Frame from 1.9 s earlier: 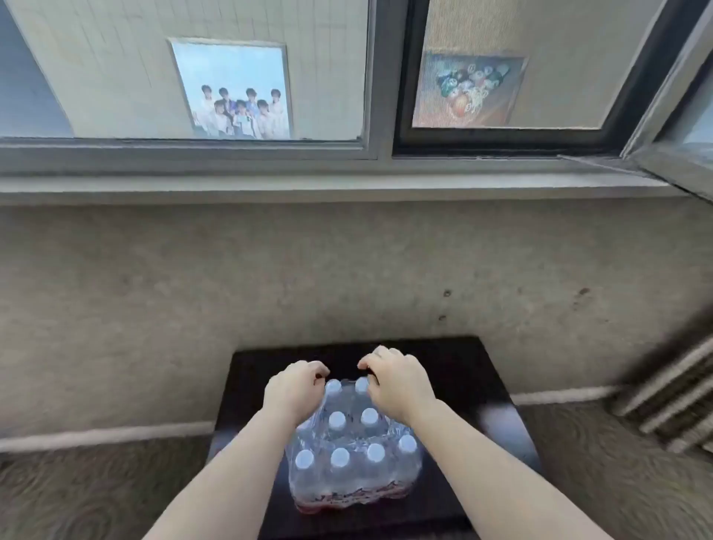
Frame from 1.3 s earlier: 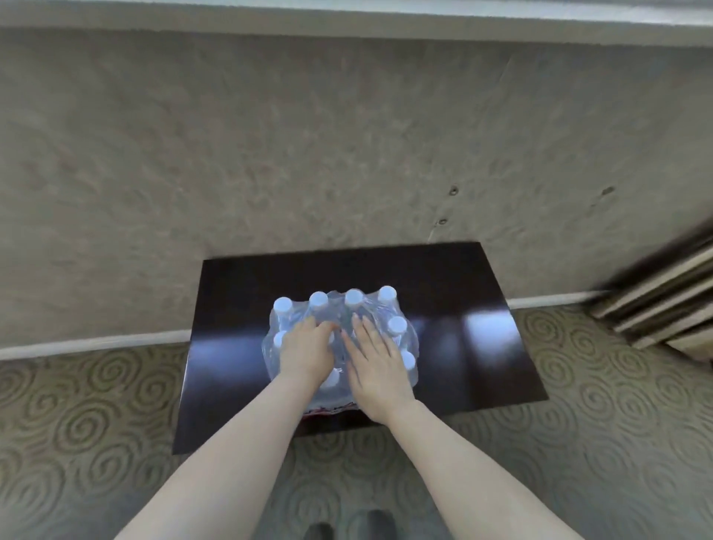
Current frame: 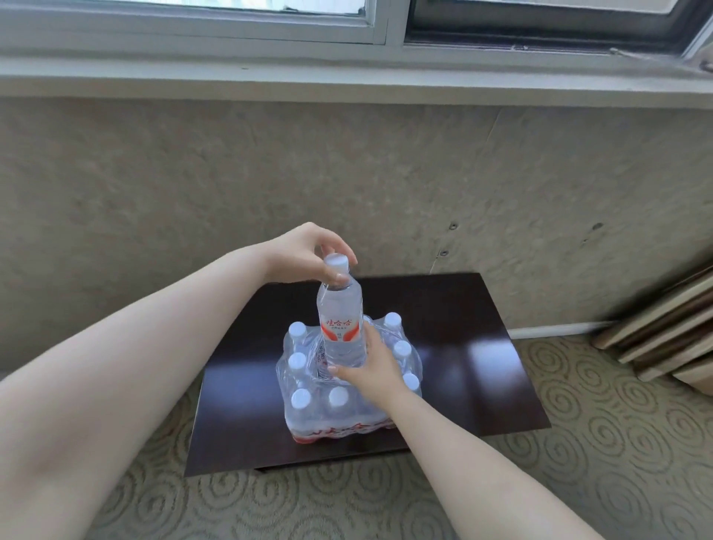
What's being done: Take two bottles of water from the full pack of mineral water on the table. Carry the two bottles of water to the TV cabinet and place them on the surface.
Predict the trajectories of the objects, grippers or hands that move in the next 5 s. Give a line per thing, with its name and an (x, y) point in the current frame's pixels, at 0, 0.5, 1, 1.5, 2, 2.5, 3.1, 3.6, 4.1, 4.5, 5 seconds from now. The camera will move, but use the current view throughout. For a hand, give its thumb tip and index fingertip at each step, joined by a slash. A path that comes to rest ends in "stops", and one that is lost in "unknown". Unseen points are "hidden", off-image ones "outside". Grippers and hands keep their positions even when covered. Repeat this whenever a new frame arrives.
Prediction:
clear water bottle with red and white label: (341, 315) (345, 310) (335, 325) (325, 325) (324, 327) (307, 330) (311, 331) (295, 337) (92, 465) outside hidden
clear water bottle with red and white label: (368, 367) (368, 367) (368, 367) (367, 365) (370, 328) (363, 302) (355, 300) (343, 303) (171, 402) outside outside
left hand: (347, 280)/(355, 267) (362, 345)/(355, 315) (354, 361)/(355, 332) (347, 356)/(346, 333) (348, 359)/(342, 332) (332, 361)/(338, 339) (335, 366)/(339, 341) (322, 374)/(319, 337) (156, 482)/(157, 422) outside outside
right hand: (326, 367)/(342, 324) (326, 362)/(330, 329) (374, 346)/(355, 333) (380, 359)/(372, 346) (368, 296)/(377, 293) (378, 246)/(381, 260) (341, 315)/(357, 283) (331, 318)/(339, 286) (162, 410)/(165, 365) outside outside

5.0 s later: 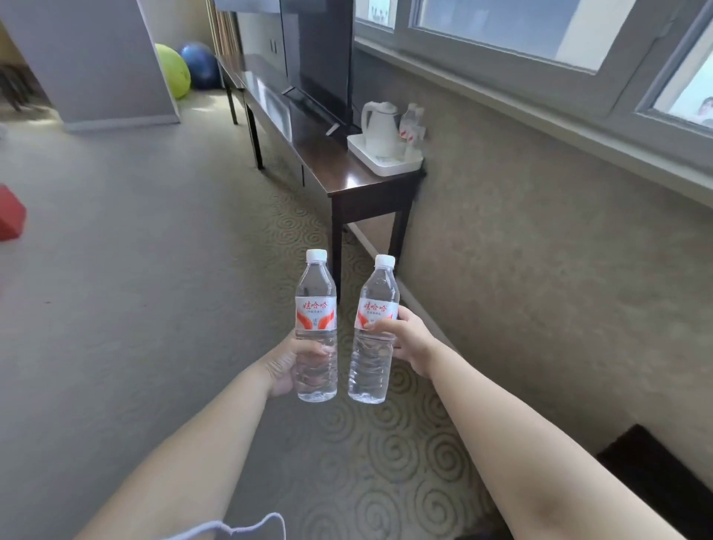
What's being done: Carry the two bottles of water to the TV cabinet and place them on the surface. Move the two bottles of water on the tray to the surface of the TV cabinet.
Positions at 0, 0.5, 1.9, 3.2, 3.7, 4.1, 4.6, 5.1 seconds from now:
clear water bottle with red and white label: (315, 326) (266, 240) (262, 106) (333, 108) stops
clear water bottle with red and white label: (374, 330) (303, 236) (288, 120) (340, 114) (338, 118) (335, 112) stops
left hand: (330, 358)/(323, 349) (279, 264)/(286, 258) (265, 122)/(272, 122) (326, 123)/(339, 122) (326, 123)/(338, 119) (326, 125)/(338, 121) (325, 141)/(327, 144) (380, 117)/(387, 118)
right hand: (368, 331)/(367, 315) (300, 240)/(297, 231) (285, 121)/(293, 123) (333, 123)/(350, 119) (331, 127)/(349, 123) (327, 117)/(345, 121) (339, 133)/(349, 134) (379, 133)/(386, 136)

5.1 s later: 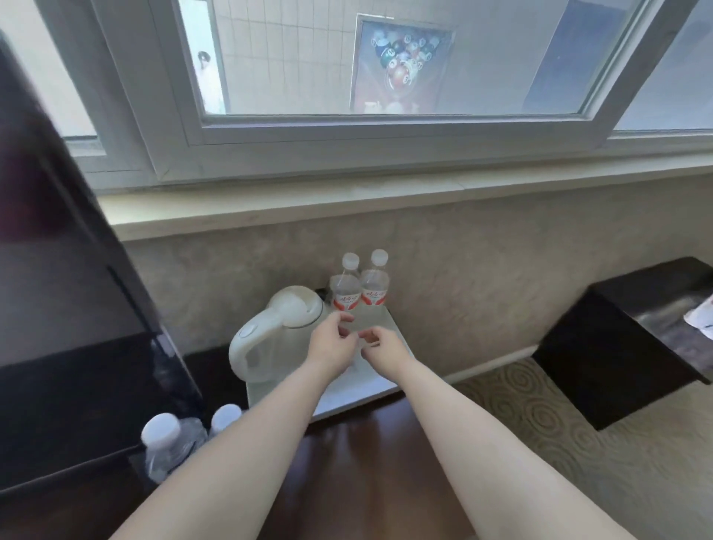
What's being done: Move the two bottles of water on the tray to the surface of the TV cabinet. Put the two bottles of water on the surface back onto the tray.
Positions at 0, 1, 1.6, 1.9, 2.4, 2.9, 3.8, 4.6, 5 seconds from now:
clear water bottle with red and white label: (175, 448) (175, 448) (175, 448) (175, 448) (175, 448) (175, 448) (175, 448) (175, 448) (174, 469)
clear water bottle with red and white label: (226, 423) (226, 423) (226, 423) (226, 423) (226, 423) (226, 423) (226, 423) (226, 423) (232, 455)
clear water bottle with red and white label: (346, 288) (353, 294) (376, 354) (366, 458) outside outside outside outside outside
clear water bottle with red and white label: (374, 285) (380, 289) (414, 359) (416, 465) outside outside outside outside outside
left hand: (354, 333)/(352, 320) (363, 286)/(351, 275) (396, 333)/(386, 311) (388, 431)/(375, 400) outside outside outside (151, 511)/(154, 435) (189, 476)/(182, 438)
right hand: (363, 351)/(359, 339) (380, 303)/(378, 282) (415, 368)/(414, 330) (411, 480)/(409, 415) outside outside outside (221, 514)/(272, 461) (228, 474)/(230, 425)

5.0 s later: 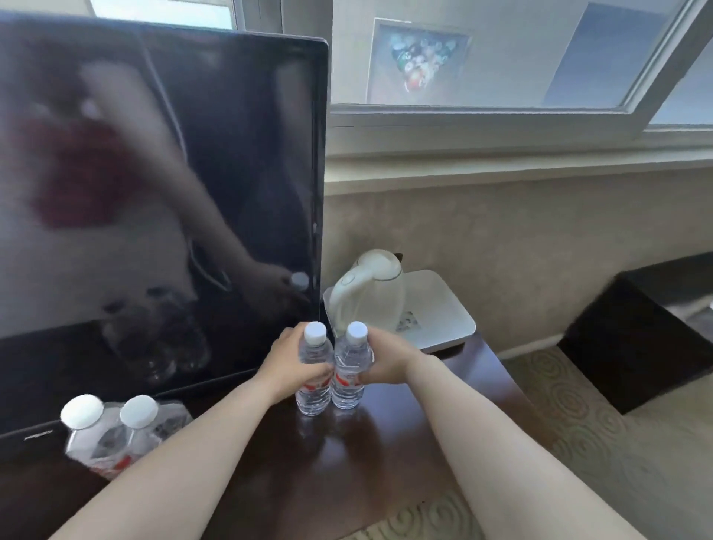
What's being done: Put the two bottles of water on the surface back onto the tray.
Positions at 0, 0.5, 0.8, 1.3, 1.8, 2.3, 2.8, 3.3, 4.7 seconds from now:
clear water bottle with red and white label: (314, 370) (325, 374) (381, 376) (441, 294) (432, 265) (425, 256) stops
clear water bottle with red and white label: (351, 366) (362, 368) (419, 357) (469, 294) (454, 258) (444, 250) stops
left hand: (334, 369)/(322, 345) (348, 367)/(334, 346) (403, 353)/(389, 335) (458, 273)/(443, 277) (436, 256)/(433, 252) (430, 242)/(424, 238) (433, 242)/(422, 239) (423, 242)/(411, 227) (383, 311)/(387, 300)
right hand: (352, 377)/(348, 345) (368, 379)/(360, 343) (420, 363)/(414, 332) (469, 301)/(459, 273) (455, 270)/(442, 249) (441, 250)/(435, 244) (438, 252)/(439, 236) (436, 249)/(434, 238) (415, 309)/(407, 296)

